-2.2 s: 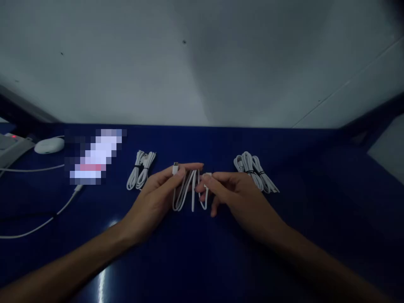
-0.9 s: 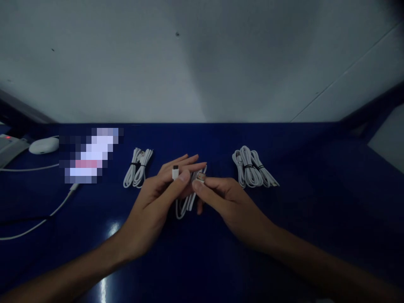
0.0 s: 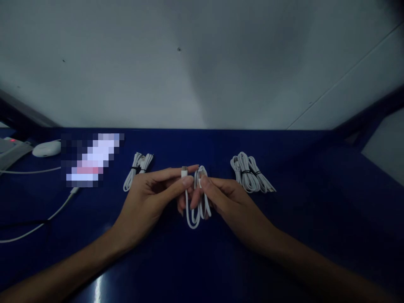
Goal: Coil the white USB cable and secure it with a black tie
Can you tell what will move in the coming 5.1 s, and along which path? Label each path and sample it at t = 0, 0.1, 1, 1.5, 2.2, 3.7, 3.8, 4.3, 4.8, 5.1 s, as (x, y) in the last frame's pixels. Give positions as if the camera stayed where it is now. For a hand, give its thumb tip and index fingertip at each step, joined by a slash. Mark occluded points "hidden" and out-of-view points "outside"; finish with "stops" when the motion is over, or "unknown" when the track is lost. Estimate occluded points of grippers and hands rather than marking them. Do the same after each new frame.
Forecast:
left hand: (196, 177)/(203, 170) (196, 177)/(210, 169) (196, 184)/(209, 178) (196, 184)/(210, 179) (198, 183)/(210, 181) (197, 182)/(212, 177) stops
right hand: (196, 175)/(194, 215) (199, 172)/(206, 218) (201, 180)/(207, 217) (201, 181)/(206, 217) (202, 179)/(206, 217) (199, 181)/(204, 216) stops

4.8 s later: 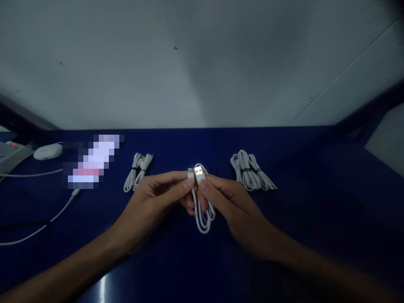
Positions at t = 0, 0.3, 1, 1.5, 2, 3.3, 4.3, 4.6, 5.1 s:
white USB cable: (203, 199) (202, 198) (202, 198) (202, 198) (202, 198) (198, 201) (201, 207) (201, 200) (201, 196)
left hand: (194, 183)/(207, 177) (195, 181)/(209, 175) (195, 181)/(209, 176) (195, 182)/(209, 177) (195, 181)/(209, 177) (193, 185)/(199, 177) (195, 188)/(209, 175) (194, 180)/(205, 174) (191, 177)/(195, 172)
right hand: (197, 180)/(203, 214) (198, 180)/(204, 214) (197, 180)/(203, 214) (197, 179)/(200, 215) (197, 179)/(200, 215) (192, 188)/(188, 210) (187, 209)/(189, 221) (190, 196)/(207, 220) (192, 186)/(180, 196)

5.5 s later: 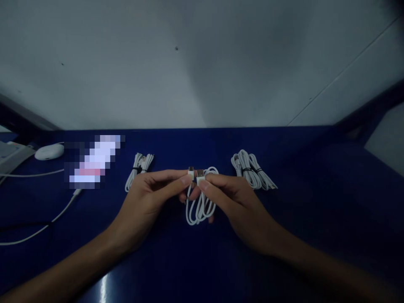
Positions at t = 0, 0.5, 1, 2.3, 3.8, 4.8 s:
left hand: (192, 178)/(195, 187) (195, 179)/(200, 187) (195, 179)/(204, 181) stops
right hand: (197, 182)/(185, 200) (198, 181)/(191, 203) (199, 180)/(195, 205) stops

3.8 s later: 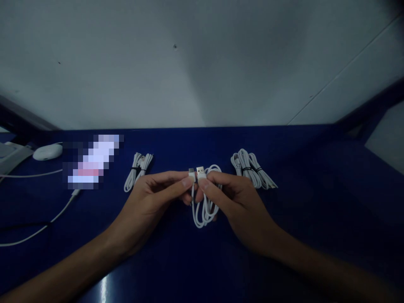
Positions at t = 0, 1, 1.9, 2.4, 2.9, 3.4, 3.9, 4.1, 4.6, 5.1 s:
left hand: (195, 180)/(203, 179) (194, 180)/(203, 179) (195, 180)/(204, 180) (193, 183)/(203, 183) (195, 181)/(201, 189) (195, 179)/(203, 182) (196, 180)/(203, 184) (194, 181)/(200, 189) stops

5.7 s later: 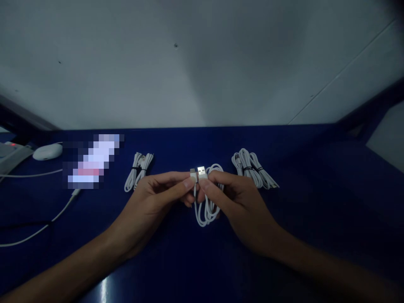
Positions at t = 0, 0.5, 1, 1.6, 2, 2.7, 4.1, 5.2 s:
white USB cable: (208, 195) (208, 196) (208, 196) (204, 196) (202, 196) (199, 195) (200, 198) (197, 175)
left hand: (195, 181)/(200, 194) (195, 181)/(201, 192) (196, 181)/(199, 195) (193, 179)/(199, 182) (193, 177)/(192, 181) (197, 182)/(196, 187) (197, 183)/(198, 191) (171, 158)/(189, 156)
right hand: (199, 182)/(197, 206) (199, 182)/(199, 207) (199, 181)/(198, 205) (198, 178)/(198, 203) (209, 171)/(200, 203) (206, 172)/(200, 206) (204, 174)/(201, 210) (218, 160)/(212, 161)

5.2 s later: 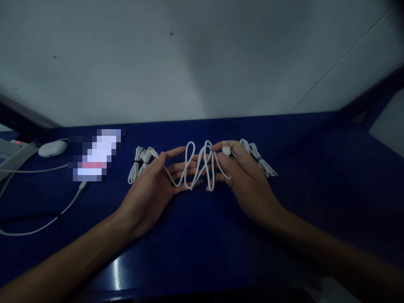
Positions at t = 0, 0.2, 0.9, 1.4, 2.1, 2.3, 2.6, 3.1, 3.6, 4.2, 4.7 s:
white USB cable: (197, 166) (197, 165) (199, 174) (196, 167) (196, 160) (195, 159) (192, 159) (191, 160) (195, 161) stops
left hand: (171, 150)/(188, 148) (172, 154)/(190, 151) (182, 177)/(206, 170) (195, 170)/(196, 163) (184, 160)/(192, 159) (180, 158)/(189, 157) (176, 156)/(187, 155) (174, 154)/(183, 154) (179, 156)/(197, 159) (179, 160)/(197, 155) (179, 164)/(198, 162)
right hand: (217, 150)/(211, 151) (216, 151)/(208, 145) (215, 149)/(201, 164) (216, 149)/(212, 166) (224, 141)/(211, 149) (221, 142)/(209, 149) (222, 142)/(207, 153) (223, 150)/(212, 150) (221, 141)/(208, 149) (227, 135)/(207, 145) (231, 133)/(205, 137)

